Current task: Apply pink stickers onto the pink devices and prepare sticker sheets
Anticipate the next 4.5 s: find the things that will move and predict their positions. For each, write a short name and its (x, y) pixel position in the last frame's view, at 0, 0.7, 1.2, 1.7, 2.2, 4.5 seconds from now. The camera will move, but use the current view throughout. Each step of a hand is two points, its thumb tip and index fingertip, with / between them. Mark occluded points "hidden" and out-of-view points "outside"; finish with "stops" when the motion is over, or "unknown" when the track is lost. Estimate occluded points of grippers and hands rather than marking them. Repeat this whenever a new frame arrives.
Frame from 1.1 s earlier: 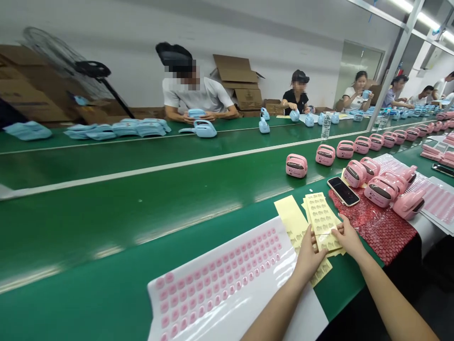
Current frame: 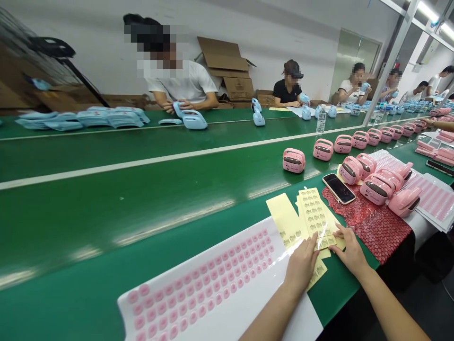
partly used yellow sticker sheet: (292, 235) (292, 235) (296, 234) (295, 236) (292, 231) outside
white sheet of pink stickers: (214, 300) (214, 300) (214, 300) (214, 300) (214, 300) outside
left hand: (314, 250)/(319, 233) (314, 247)/(319, 232) (327, 263)/(327, 234) (331, 283)/(323, 238) (322, 263)/(308, 230) (103, 294)/(104, 308)
right hand: (332, 243)/(334, 225) (332, 241)/(333, 225) (340, 235)/(339, 219) (321, 246)/(326, 223) (324, 245)/(325, 224) (296, 246)/(292, 233)

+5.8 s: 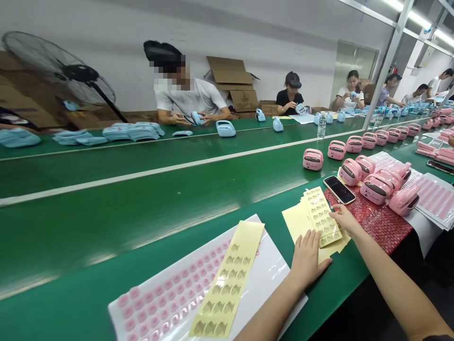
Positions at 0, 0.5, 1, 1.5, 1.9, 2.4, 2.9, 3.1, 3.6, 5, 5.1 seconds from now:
full yellow sticker sheet: (322, 216) (334, 214) (355, 202) (348, 207) (323, 216) (323, 218) stops
stack of blank yellow backing sheets: (333, 237) (333, 237) (329, 219) (328, 219) (335, 233) (335, 234) (335, 234) (334, 234) (334, 234) (326, 229) (326, 230)
blank yellow backing sheet: (300, 227) (303, 241) (319, 219) (316, 214) hidden hidden hidden hidden hidden hidden hidden
left hand: (331, 262)/(319, 232) (316, 272)/(331, 243) (335, 243)/(340, 218) (338, 230)/(327, 212) (322, 237)/(318, 222) (303, 208)/(305, 207) (304, 200)/(306, 203) (298, 200)/(297, 201) (316, 227)/(316, 224) (306, 189)/(302, 194) (303, 192)/(300, 196)
right hand: (329, 213)/(330, 207) (344, 214)/(342, 196) (367, 203)/(373, 189) (359, 206)/(363, 192) (333, 213)/(333, 198) (330, 205)/(326, 198) (322, 199)/(318, 194) (330, 203)/(327, 197) (345, 218)/(343, 213) (358, 230)/(359, 223) (355, 229)/(357, 220)

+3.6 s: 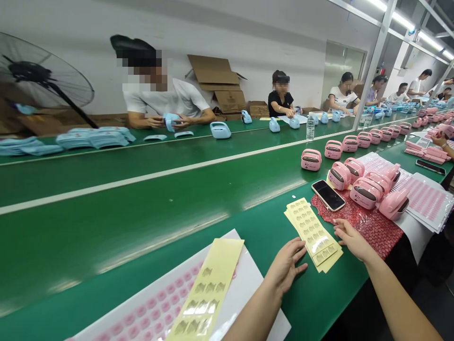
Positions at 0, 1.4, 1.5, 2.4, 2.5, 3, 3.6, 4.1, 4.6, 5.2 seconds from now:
partly used yellow sticker sheet: (208, 292) (208, 292) (208, 292) (208, 292) (208, 292) (228, 312) (282, 310) (284, 310) (287, 308) (304, 303)
left hand: (303, 243)/(303, 240) (292, 198)/(289, 203) (289, 203)/(287, 205) (301, 253)/(306, 249) (283, 266)/(280, 249) (222, 331)/(251, 284) (303, 306)/(296, 277) (260, 282)/(269, 253) (275, 287)/(278, 257) (286, 296)/(293, 274)
right hand: (335, 230)/(333, 223) (348, 243)/(349, 233) (345, 242)/(347, 231) (327, 230)/(327, 213) (328, 229)/(329, 213) (337, 226)/(341, 218) (335, 227)/(338, 218) (334, 229)/(336, 219) (334, 228)/(337, 220) (324, 253)/(330, 225)

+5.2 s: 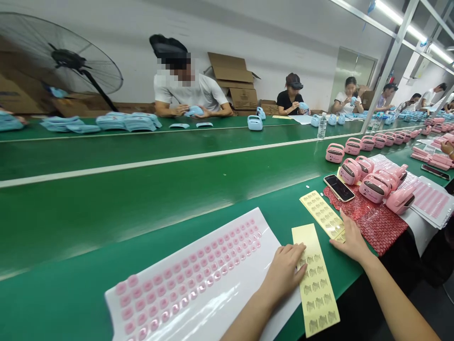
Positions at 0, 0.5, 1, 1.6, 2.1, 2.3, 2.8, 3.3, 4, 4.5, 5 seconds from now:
left hand: (302, 264)/(307, 248) (302, 265)/(307, 258) (302, 264)/(306, 259) (301, 264)/(306, 259) (296, 255)/(302, 253) stops
right hand: (334, 235)/(340, 211) (340, 244)/(342, 215) (348, 239)/(337, 227) (337, 235)/(328, 223) (324, 194)/(317, 184) (323, 195)/(317, 186) (315, 187)/(313, 180) (307, 182)/(308, 181) stops

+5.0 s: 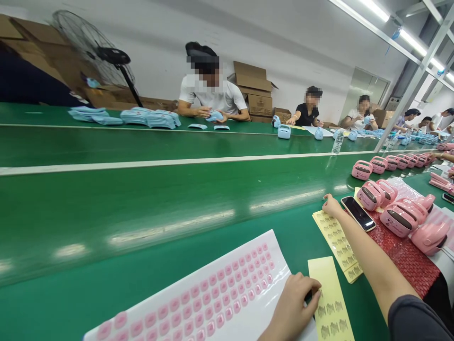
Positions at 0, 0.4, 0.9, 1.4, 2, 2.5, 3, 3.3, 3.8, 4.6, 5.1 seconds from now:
partly used yellow sticker sheet: (331, 306) (331, 306) (331, 306) (331, 306) (329, 299) (348, 313) stops
white sheet of pink stickers: (211, 313) (211, 313) (211, 313) (211, 313) (211, 313) outside outside outside outside stops
left hand: (316, 292)/(320, 296) (316, 292)/(320, 296) (316, 292)/(321, 297) (322, 301)/(331, 293) (330, 293)/(318, 262) outside outside outside outside/(138, 330) outside (266, 273)/(262, 277)

